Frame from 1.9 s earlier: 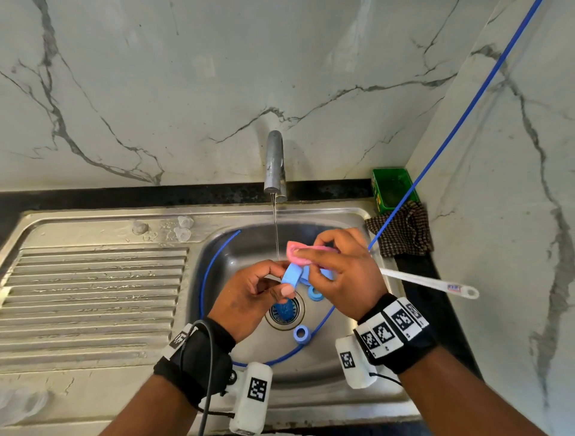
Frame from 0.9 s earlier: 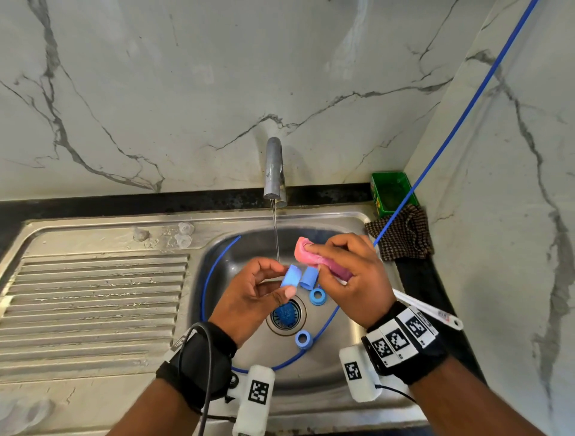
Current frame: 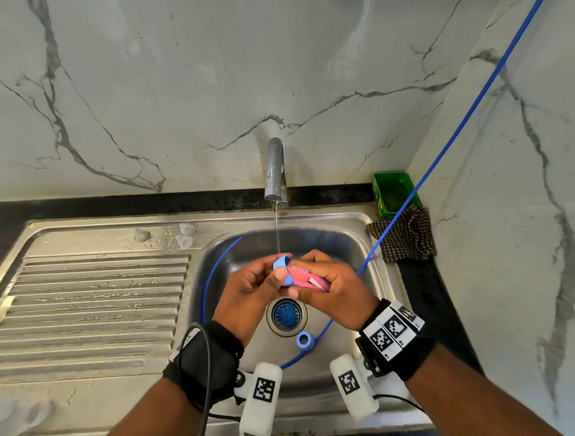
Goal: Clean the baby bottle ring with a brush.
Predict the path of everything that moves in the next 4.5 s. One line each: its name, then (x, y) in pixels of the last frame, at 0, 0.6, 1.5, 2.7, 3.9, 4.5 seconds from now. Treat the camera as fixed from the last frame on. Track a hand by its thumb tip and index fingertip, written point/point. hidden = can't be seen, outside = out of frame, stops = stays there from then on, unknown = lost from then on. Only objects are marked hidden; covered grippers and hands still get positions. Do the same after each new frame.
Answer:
blue baby bottle ring: (282, 269) (284, 255) (282, 262) (281, 259) stops
pink sponge brush with white handle: (308, 280) (309, 281) (303, 264) (304, 261) stops
left hand: (282, 271)/(290, 258) (287, 268)/(287, 247) (274, 251)/(290, 271) (280, 262)/(287, 257) (273, 250)/(289, 264) (273, 247)/(289, 260)
right hand: (289, 290)/(282, 268) (291, 256)/(281, 258) (286, 266)/(286, 272) (285, 263)/(279, 260) (281, 261)/(277, 266) (282, 259)/(276, 260)

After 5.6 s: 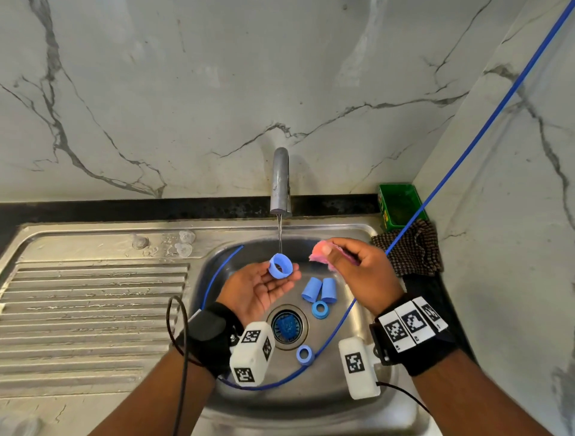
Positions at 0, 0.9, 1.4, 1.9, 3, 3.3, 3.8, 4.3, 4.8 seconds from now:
blue baby bottle ring: (280, 266) (276, 245) (280, 237) (283, 241) (282, 244) (290, 257) (283, 248) (275, 240) (280, 228)
pink sponge brush with white handle: (327, 253) (333, 251) (345, 258) (301, 247) (327, 248) (306, 244) (321, 240) (338, 243) (339, 243)
left hand: (269, 262)/(287, 264) (267, 245)/(285, 240) (270, 236)/(288, 234) (279, 247)/(293, 239) (295, 256)/(283, 234) (302, 265)/(298, 248) (294, 258)/(283, 237) (264, 238)/(279, 239) (271, 226)/(291, 229)
right hand: (325, 247)/(318, 248) (337, 241)/(329, 240) (349, 247)/(340, 246) (286, 245)/(287, 238) (318, 248)/(317, 241) (297, 249)/(293, 234) (316, 241)/(315, 229) (331, 242)/(331, 233) (334, 241)/(334, 234)

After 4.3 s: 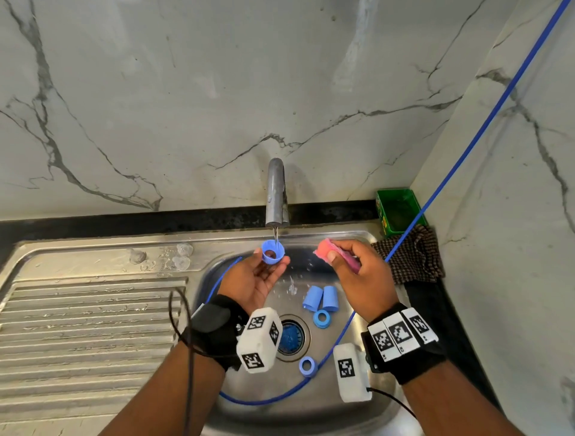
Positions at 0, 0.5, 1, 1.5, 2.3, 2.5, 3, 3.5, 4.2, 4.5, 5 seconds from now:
blue baby bottle ring: (273, 252) (277, 239) (275, 239) (273, 307) (171, 312) (144, 298) (117, 282) stops
blue baby bottle ring: (307, 366) (307, 366) (307, 366) (307, 366) (307, 366) (307, 366) (307, 366) (307, 366) (307, 366) (313, 368) (298, 318)
pink sponge brush with white handle: (336, 253) (338, 253) (356, 275) (352, 304) (316, 324) (309, 320) (289, 298) (332, 296) (344, 286) (341, 288) (343, 283)
left hand: (262, 250)/(277, 251) (267, 238)/(288, 241) (266, 236)/(283, 240) (283, 322)/(277, 297) (174, 325)/(173, 303) (148, 307)/(140, 287) (119, 288)/(111, 275) (239, 305)/(239, 285) (312, 368)/(311, 343) (315, 378)/(309, 350) (306, 326)/(299, 315)
right hand: (330, 252)/(329, 244) (332, 252)/(332, 244) (349, 273)/(348, 261) (344, 303)/(345, 297) (309, 321)/(309, 317) (299, 317)/(299, 312) (280, 298)/(282, 291) (322, 292)/(324, 288) (336, 281)/(337, 277) (335, 285)/(336, 278) (337, 278)/(337, 273)

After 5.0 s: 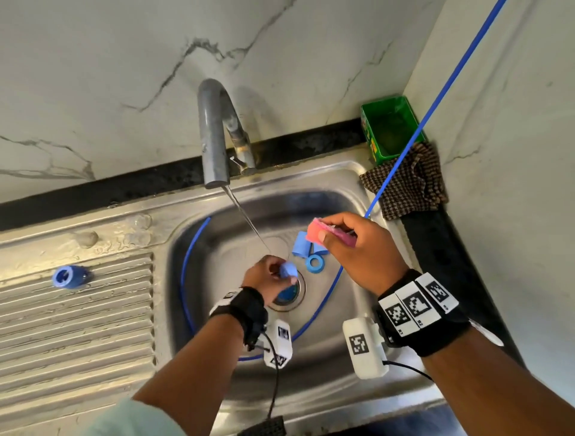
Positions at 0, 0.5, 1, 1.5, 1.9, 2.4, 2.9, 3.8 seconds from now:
blue baby bottle ring: (287, 271) (242, 214) (253, 286) (256, 314) (250, 336) (253, 332) (247, 326) (246, 330)
pink sponge brush with white handle: (329, 234) (339, 241) (295, 304) (301, 313) (287, 337) (279, 331) (282, 310) (282, 319)
left hand: (296, 279)/(288, 268) (247, 227)/(243, 206) (265, 301)/(264, 281) (264, 331)/(267, 317) (261, 337)/(273, 320) (254, 338)/(266, 320) (254, 343)/(264, 326) (261, 340)/(271, 314)
right hand: (321, 229)/(320, 223) (328, 240)/(324, 228) (286, 323)/(269, 288) (302, 325)/(272, 297) (289, 344)/(257, 324) (280, 337)/(250, 321) (278, 320)/(250, 296) (281, 327)/(253, 308)

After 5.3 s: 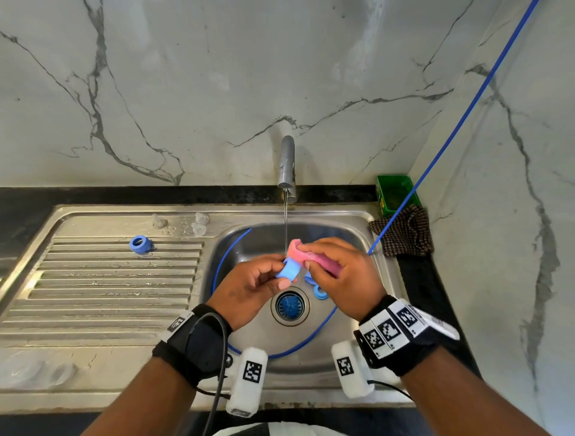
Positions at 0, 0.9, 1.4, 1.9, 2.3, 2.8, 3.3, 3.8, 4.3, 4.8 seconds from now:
pink sponge brush with white handle: (314, 257) (316, 260) (315, 259) (313, 259) (311, 261) (312, 261) (314, 251) (312, 253) (308, 260) (303, 266)
left hand: (288, 282)/(294, 273) (287, 283)/(293, 273) (293, 281)/(295, 278) (295, 272)/(299, 270) (295, 276)/(298, 270) (291, 282)/(295, 270) (290, 273)/(293, 262) (293, 273)/(293, 268) (292, 274)/(294, 267) (290, 280)/(293, 269)
right hand: (308, 264)/(299, 246) (310, 266)/(301, 246) (308, 265)/(301, 246) (309, 265)/(299, 245) (307, 267)/(296, 249) (309, 268)/(300, 248) (310, 256)/(299, 240) (308, 260)/(297, 242) (303, 263)/(293, 246) (301, 267)/(288, 252)

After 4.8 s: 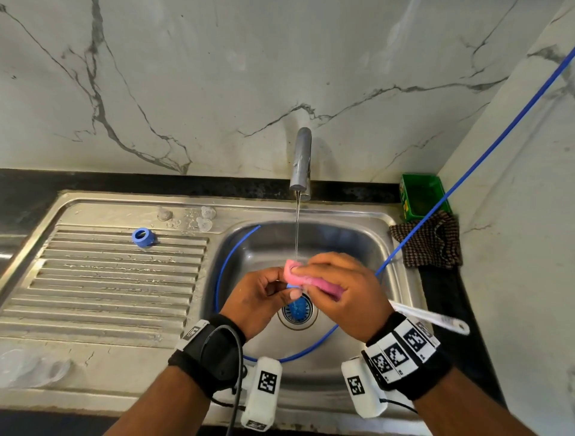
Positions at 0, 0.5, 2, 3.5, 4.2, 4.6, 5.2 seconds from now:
blue baby bottle ring: (294, 287) (292, 278) hidden (277, 259) (284, 242) (285, 248) (281, 247)
pink sponge brush with white handle: (314, 280) (313, 270) (293, 276) (295, 264) (294, 240) (305, 263) (299, 247)
left hand: (298, 292)/(302, 280) (296, 287)/(297, 280) (287, 294)/(274, 253) (271, 246)/(286, 250) (280, 235)/(290, 242) (281, 246)/(288, 230) (275, 231)/(294, 260)
right hand: (312, 281)/(298, 264) (308, 273)/(297, 254) (292, 278)/(279, 263) (275, 274)/(276, 258) (289, 235)/(284, 243) (290, 246)/(287, 243) (283, 248)/(286, 253)

